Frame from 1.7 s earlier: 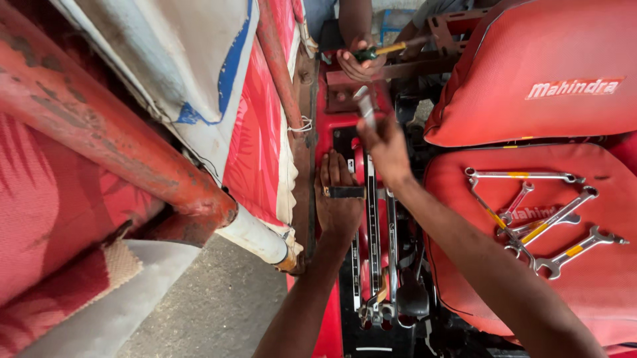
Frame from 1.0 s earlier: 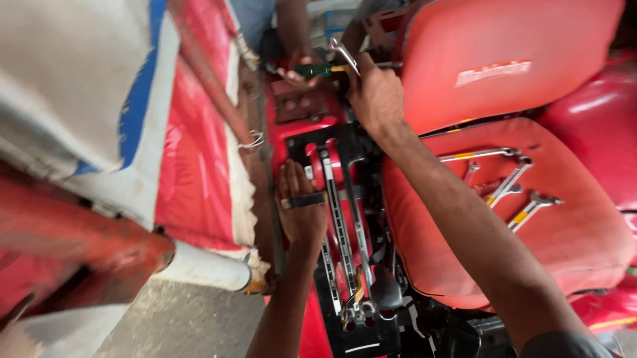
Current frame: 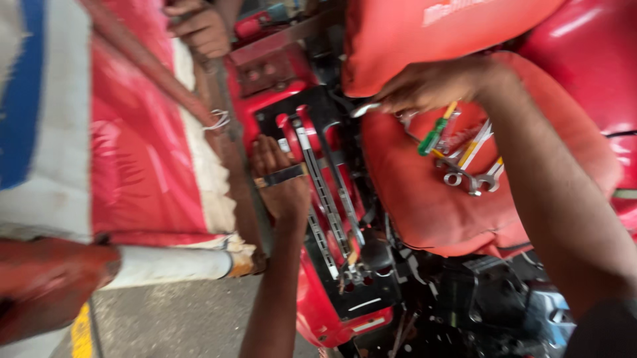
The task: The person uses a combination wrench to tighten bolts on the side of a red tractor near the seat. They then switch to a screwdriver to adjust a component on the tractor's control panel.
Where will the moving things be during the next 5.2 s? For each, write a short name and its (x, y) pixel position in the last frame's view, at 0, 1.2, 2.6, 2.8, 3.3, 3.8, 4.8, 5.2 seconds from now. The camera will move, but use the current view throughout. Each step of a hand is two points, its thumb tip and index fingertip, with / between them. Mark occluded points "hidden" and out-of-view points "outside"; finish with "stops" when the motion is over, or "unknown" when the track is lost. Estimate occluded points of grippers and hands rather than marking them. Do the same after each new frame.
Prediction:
long silver ring wrench: (390, 102) (290, 123) (290, 108) (282, 144) (287, 85) (286, 122) (279, 75) (276, 133)
left hand: (298, 160)/(269, 137) (282, 159)/(255, 139) (275, 157)/(251, 140) (279, 158)/(255, 143) (274, 157)/(252, 141) (277, 157)/(255, 142) (273, 155)/(250, 141) (279, 157)/(255, 141)
right hand: (381, 112)/(371, 110) (282, 130)/(249, 107) (260, 113)/(261, 105) (247, 126)/(252, 116) (248, 113)/(244, 112) (260, 121)/(258, 117) (254, 112)/(246, 110) (250, 123)/(251, 111)

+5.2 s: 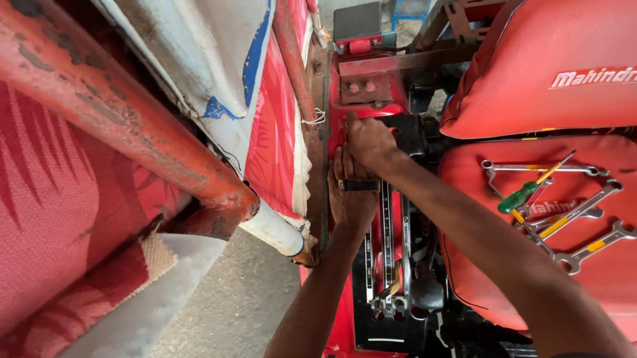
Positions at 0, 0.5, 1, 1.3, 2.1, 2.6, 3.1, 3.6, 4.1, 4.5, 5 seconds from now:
long silver ring wrench: (368, 147) (397, 118) (372, 150) (401, 130) (397, 137) (372, 155) (398, 125) (397, 133) (385, 143) (399, 133) (374, 160)

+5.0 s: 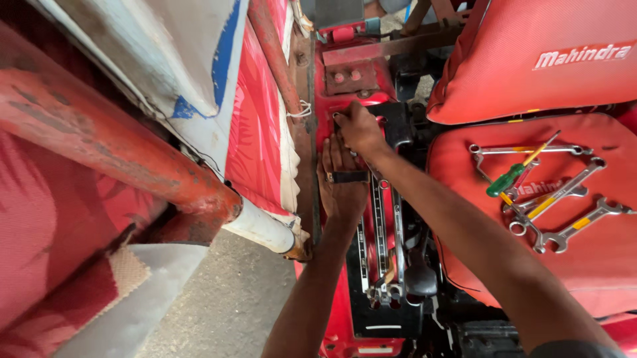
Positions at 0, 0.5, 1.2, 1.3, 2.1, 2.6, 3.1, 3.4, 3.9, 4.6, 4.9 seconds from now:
long silver ring wrench: (361, 149) (385, 115) (385, 116) (385, 115) (384, 129) (384, 120) (369, 145) (366, 146) (367, 147) (385, 113) (365, 149)
right hand: (337, 116)/(345, 118) (341, 114)/(347, 118) (343, 112)/(345, 116) (342, 113)/(345, 116) (343, 113)/(350, 114) (341, 112)/(349, 112) (347, 138)/(346, 122) (343, 133)/(345, 114) (345, 136)/(344, 115) (355, 120)/(333, 108) (343, 135)/(342, 112)

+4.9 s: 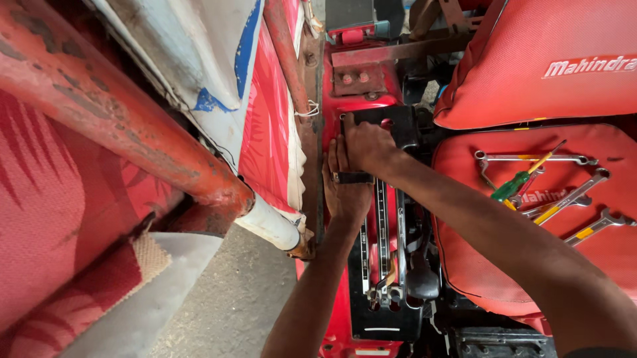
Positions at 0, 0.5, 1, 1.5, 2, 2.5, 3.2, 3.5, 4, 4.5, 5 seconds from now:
long silver ring wrench: (370, 151) (393, 112) (373, 150) (389, 101) (375, 144) (391, 112) (384, 129) (391, 112) (389, 126) (387, 132) (383, 138)
right hand: (349, 136)/(348, 113) (363, 122)/(344, 110) (353, 136)/(347, 112) (361, 117)/(342, 111) (361, 134)/(349, 108) (362, 120)/(340, 108) (358, 124)/(347, 106) (360, 119)/(342, 110) (359, 121)/(366, 105) (356, 122)/(372, 98) (355, 123)/(369, 104)

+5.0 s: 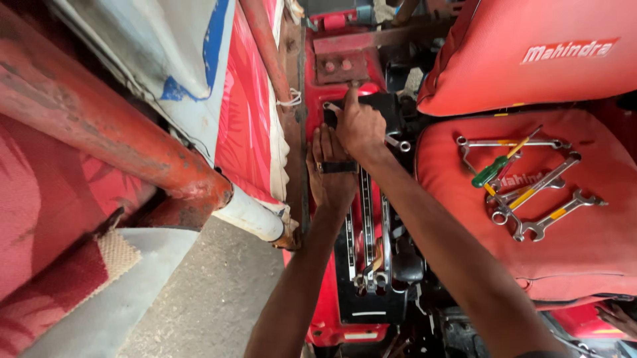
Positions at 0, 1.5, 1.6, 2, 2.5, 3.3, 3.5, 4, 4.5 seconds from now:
long silver ring wrench: (366, 126) (409, 133) (409, 133) (409, 134) (390, 215) (335, 280) (343, 277) (327, 288) (311, 296)
left hand: (349, 150)/(332, 128) (346, 150)/(332, 129) (347, 149)/(333, 129) (347, 153)/(332, 131) (358, 221)/(357, 195) (319, 281)/(335, 251) (317, 284)/(331, 253) (296, 293)/(305, 291) (280, 307)/(292, 306)
right hand: (338, 112)/(352, 93) (378, 125)/(385, 112) (378, 124)/(387, 111) (378, 124)/(387, 122) (388, 217)/(385, 216) (337, 266)/(333, 262) (341, 270)/(333, 276) (329, 283)/(317, 289) (312, 293)/(301, 303)

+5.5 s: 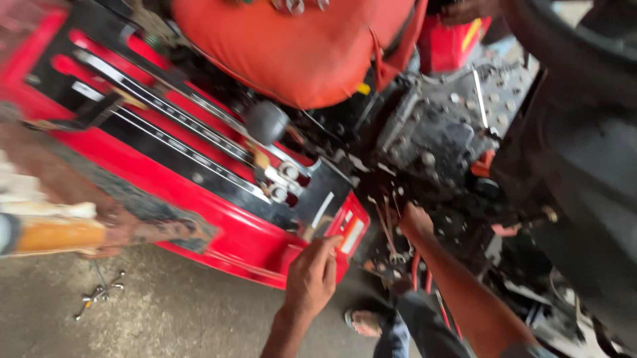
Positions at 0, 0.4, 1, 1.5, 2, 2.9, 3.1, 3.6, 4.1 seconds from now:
green-handled screwdriver: outside outside outside (127, 84) (125, 45) (126, 58) (123, 61) stops
left hand: (332, 255)/(339, 238) (256, 110)/(261, 95) (218, 2)/(236, 14) (85, 47)/(94, 35) (19, 60)/(45, 46) (4, 76)/(46, 65) outside/(44, 65) outside/(45, 66) outside/(46, 70)
right hand: (394, 208)/(402, 206) (362, 147)/(352, 144) (294, 42)/(291, 35) (158, 23)/(142, 14) outside outside outside outside outside

